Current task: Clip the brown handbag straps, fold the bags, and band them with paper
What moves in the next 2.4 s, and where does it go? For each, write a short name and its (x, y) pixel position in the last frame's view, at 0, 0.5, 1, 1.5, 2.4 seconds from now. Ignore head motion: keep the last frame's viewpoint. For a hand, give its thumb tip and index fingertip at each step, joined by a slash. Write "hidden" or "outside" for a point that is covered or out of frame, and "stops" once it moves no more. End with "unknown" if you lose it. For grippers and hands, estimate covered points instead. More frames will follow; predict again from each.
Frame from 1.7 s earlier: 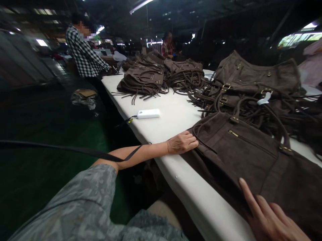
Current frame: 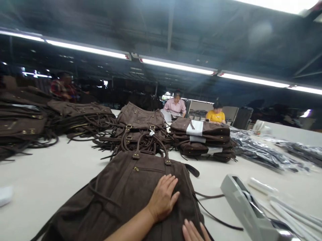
brown suede handbag: (133, 197) (133, 197) (130, 198) (130, 196) (139, 189)
left hand: (179, 195)/(181, 183) (186, 216)/(187, 190) (187, 216)/(184, 183) (184, 221)/(193, 204) (174, 215)/(194, 212)

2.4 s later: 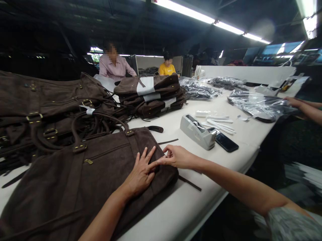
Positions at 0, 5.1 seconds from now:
brown suede handbag: (96, 181) (99, 196)
left hand: (149, 170)/(164, 157) outside/(131, 196)

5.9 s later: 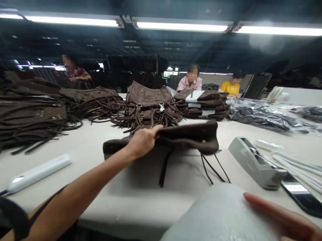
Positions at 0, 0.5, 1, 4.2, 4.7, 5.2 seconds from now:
brown suede handbag: (164, 141) (157, 95) (172, 115) (185, 166) (186, 171) (187, 166)
white paper strip: hidden (176, 177) (172, 187) hidden (189, 226) outside
left hand: (156, 136)/(162, 127) (139, 71)/(132, 78) (163, 100)/(164, 96) (186, 190)/(194, 181) (181, 197)/(193, 186) (168, 195)/(185, 192)

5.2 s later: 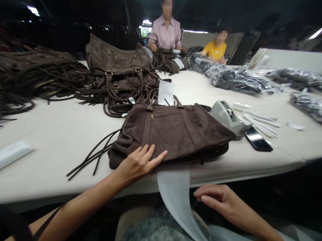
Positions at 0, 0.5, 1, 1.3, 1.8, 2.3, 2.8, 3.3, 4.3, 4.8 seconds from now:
brown suede handbag: (169, 133) (167, 134) (163, 138) (161, 140) (163, 142) (163, 136) (158, 135) (157, 133) (172, 138) (166, 142)
white paper strip: (175, 191) (177, 202) (186, 179) (166, 132) (175, 145) (166, 145) (162, 146) stops
left hand: (151, 159)/(167, 154) (139, 158)/(158, 152) unknown
right hand: (200, 197)/(193, 193) (189, 215)/(187, 185) (194, 171)/(185, 155) (171, 131)/(188, 138) (177, 130)/(178, 135) (171, 133)/(160, 126) (124, 137)/(108, 134) (109, 144)/(109, 142) (122, 163)/(108, 159) (142, 137)/(140, 138)

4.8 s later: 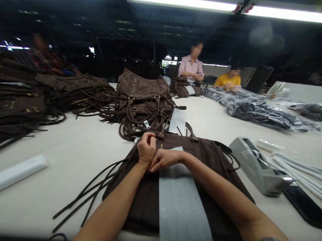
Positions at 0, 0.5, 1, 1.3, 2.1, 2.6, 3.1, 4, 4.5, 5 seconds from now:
brown suede handbag: (179, 184) (173, 180) stops
white paper strip: (181, 194) (192, 194) (185, 182) (183, 176) (183, 172) (182, 179) (181, 183) (181, 184) (180, 182) (181, 181)
left hand: (153, 138)/(154, 136) (170, 146)/(168, 153) (181, 153)/(180, 150) (176, 152)/(175, 153) (179, 152)/(176, 158) (181, 154)/(178, 156) (176, 146)/(175, 154) (180, 150)/(176, 155) (175, 151)/(173, 144) (175, 145)/(177, 145)
right hand: (152, 173)/(149, 172) (181, 153)/(187, 147) (184, 139)/(186, 143) (180, 134)/(183, 136) (181, 126)/(181, 128) (187, 158)/(185, 155) (189, 159)/(184, 160) (179, 180)/(181, 191) (176, 176)/(177, 177) (180, 169)/(180, 176)

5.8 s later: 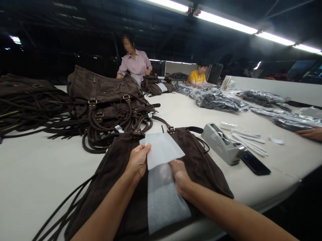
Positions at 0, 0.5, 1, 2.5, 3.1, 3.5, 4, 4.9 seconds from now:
white paper strip: (165, 174) (164, 174) (166, 176) (166, 181) (165, 182) (165, 183) (165, 186) (160, 174)
left hand: (154, 143)/(151, 146) (154, 145)/(151, 147) (156, 144)/(153, 144) (158, 159)/(155, 160) (156, 165)/(153, 163) (154, 164)/(151, 163) (158, 168)/(163, 153) (162, 168)/(167, 164)

